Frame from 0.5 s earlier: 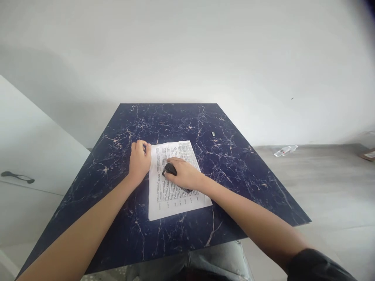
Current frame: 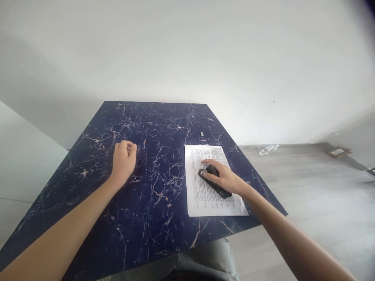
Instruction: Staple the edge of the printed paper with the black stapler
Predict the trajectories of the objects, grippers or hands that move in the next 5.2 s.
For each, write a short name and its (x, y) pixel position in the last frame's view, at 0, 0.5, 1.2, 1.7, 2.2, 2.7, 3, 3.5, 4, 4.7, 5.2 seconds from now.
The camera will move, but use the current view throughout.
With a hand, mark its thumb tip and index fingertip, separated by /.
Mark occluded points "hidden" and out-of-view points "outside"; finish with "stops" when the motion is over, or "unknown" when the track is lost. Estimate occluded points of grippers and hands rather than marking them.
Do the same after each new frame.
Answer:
printed paper sheets: (211, 180) (210, 175) (174, 170) (125, 173) (140, 177) (178, 177) (175, 176) stops
black stapler with orange button: (214, 180) (214, 176) (177, 168) (128, 171) (144, 176) (180, 178) (177, 176) (175, 165) (178, 165) (177, 165) (176, 159)
left hand: (135, 145)/(134, 147) (125, 143)/(130, 149) (29, 143)/(39, 157) (18, 148)/(30, 160) (37, 143)/(46, 156) (120, 139)/(121, 150) (158, 160)/(161, 157) (160, 163)/(164, 157) (142, 144)/(150, 145) (143, 144)/(150, 146) (154, 150)/(158, 150)
right hand: (205, 173)/(202, 165) (192, 148)/(198, 135) (150, 145)/(158, 133) (104, 145)/(121, 132) (133, 162)/(126, 154) (170, 160)/(163, 154) (176, 181)/(175, 171) (178, 163)/(169, 155) (191, 161)/(183, 157) (185, 163)/(181, 157) (183, 166)/(171, 161)

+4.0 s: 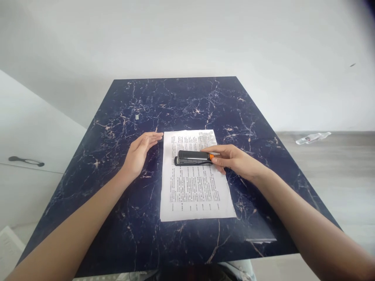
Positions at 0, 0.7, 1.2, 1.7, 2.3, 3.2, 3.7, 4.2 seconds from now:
black stapler with orange button: (194, 158) (193, 158) (192, 153) (200, 148) (194, 162) stops
small strip of staples: hidden hidden hidden (172, 154) (198, 134) (229, 111) (227, 114) (227, 114)
left hand: (149, 135)/(160, 135) (151, 135)/(160, 137) (164, 144)/(170, 143) (169, 150)/(173, 148) (178, 174)/(179, 173) (135, 124)/(137, 121) (138, 131)/(142, 128) (147, 146)/(155, 143)
right hand: (212, 159)/(201, 152) (204, 161)/(199, 151) (202, 166)/(186, 162) (206, 161)/(191, 158) (186, 179)/(186, 159) (229, 116)/(228, 117) (241, 106)/(236, 110) (199, 151)/(199, 144)

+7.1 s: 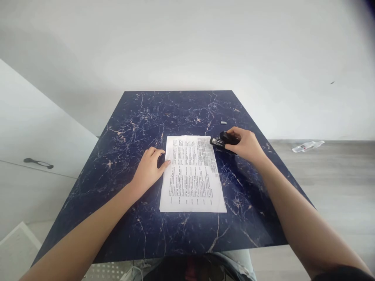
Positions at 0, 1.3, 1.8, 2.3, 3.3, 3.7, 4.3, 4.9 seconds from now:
printed paper sheets: (191, 172) (191, 172) (193, 172) (186, 164) (185, 159) (185, 159) (186, 160) (186, 171)
black stapler with orange button: (225, 142) (227, 146) (225, 147) (225, 148) (216, 160) (216, 161) (215, 159) (231, 145)
left hand: (168, 161)/(166, 154) (166, 159)/(172, 157) (170, 161)/(177, 159) (172, 161)/(174, 152) (171, 160)/(173, 152) (171, 160)/(174, 152) (172, 160)/(175, 152) (173, 165)/(177, 159)
right hand: (227, 146)/(225, 139) (230, 151)/(230, 149) (229, 152)/(229, 149) (230, 153)/(232, 151) (212, 145)/(214, 156) (212, 147)/(215, 157) (207, 150)/(211, 159) (226, 150)/(231, 148)

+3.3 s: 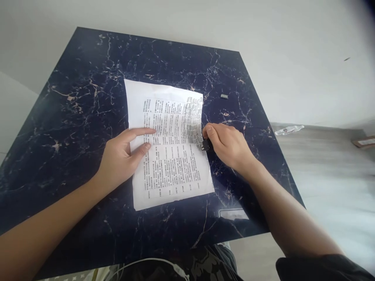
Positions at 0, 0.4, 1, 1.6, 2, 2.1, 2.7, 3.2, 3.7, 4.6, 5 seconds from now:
printed paper sheets: (170, 144) (170, 144) (170, 146) (171, 160) (171, 165) (170, 165) (230, 162) (227, 158) (181, 158) (109, 168) (160, 166)
black stapler with orange button: (209, 144) (207, 145) (206, 142) (230, 126) (161, 142) (159, 142) (227, 146) (226, 146) (184, 144) (98, 150) (153, 150)
left hand: (149, 144)/(153, 133) (150, 145)/(154, 134) (151, 145)/(155, 134) (153, 151)/(159, 143) (123, 128)/(128, 121) (121, 126)/(123, 122) (126, 126)/(127, 125) (104, 113)/(109, 119) outside/(2, 96) outside (25, 95)/(30, 100)
right hand: (208, 127)/(208, 141) (207, 129)/(209, 142) (201, 132)/(204, 144) (224, 133)/(231, 132) (164, 149)/(163, 144) (161, 150)/(157, 142) (225, 149)/(223, 132) (207, 114)/(211, 97) (148, 112)/(157, 92) (95, 144)/(87, 128) (152, 145)/(146, 127)

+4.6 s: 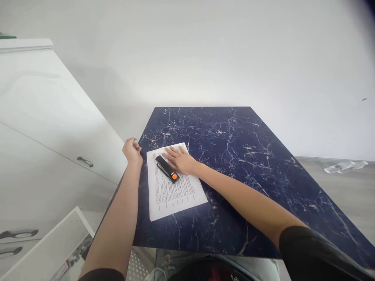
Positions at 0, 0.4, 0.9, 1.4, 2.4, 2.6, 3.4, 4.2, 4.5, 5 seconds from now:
printed paper sheets: (172, 180) (204, 181) (210, 182) stops
black stapler with orange button: (167, 168) (200, 170) (204, 169) (205, 169) (209, 169) (208, 169) (208, 170) (207, 170) (211, 166) (212, 159)
left hand: (135, 140)/(134, 141) (150, 139)/(150, 141) (192, 156)/(194, 152) (191, 157)/(194, 153) (191, 157)/(195, 154) (189, 151)/(192, 152) (187, 149)/(188, 151) (182, 147)/(187, 151) (182, 146)/(188, 148) (197, 156)/(199, 155)
right hand: (168, 163)/(163, 154) (200, 166)/(195, 154) (203, 178)/(202, 162) (207, 177)/(203, 167) (218, 168)/(211, 158) (225, 167)/(216, 163) (223, 170)/(211, 165) (216, 170)/(210, 165) (214, 170)/(208, 163) (218, 174)/(207, 171)

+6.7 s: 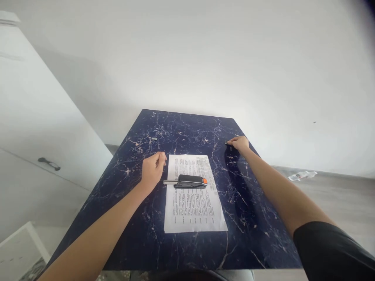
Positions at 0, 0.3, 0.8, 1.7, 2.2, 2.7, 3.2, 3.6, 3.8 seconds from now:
small strip of staples: (153, 139) (153, 139) (156, 143) (167, 153) (173, 177) (173, 179) (173, 179) hidden hidden
left hand: (163, 154)/(166, 162) (169, 160)/(168, 169) (152, 150)/(153, 149) (170, 156)/(168, 154) (174, 181)/(177, 180) (177, 184)/(179, 185) (178, 185)/(179, 186) (171, 185)/(177, 181) (181, 183)/(185, 179)
right hand: (228, 141)/(230, 142) (190, 136)/(189, 134) (160, 145)/(154, 144) (170, 156)/(166, 152) (209, 175)/(203, 174) (209, 177)/(201, 176) (206, 179)/(198, 178) (203, 188)/(199, 180) (203, 188)/(199, 180)

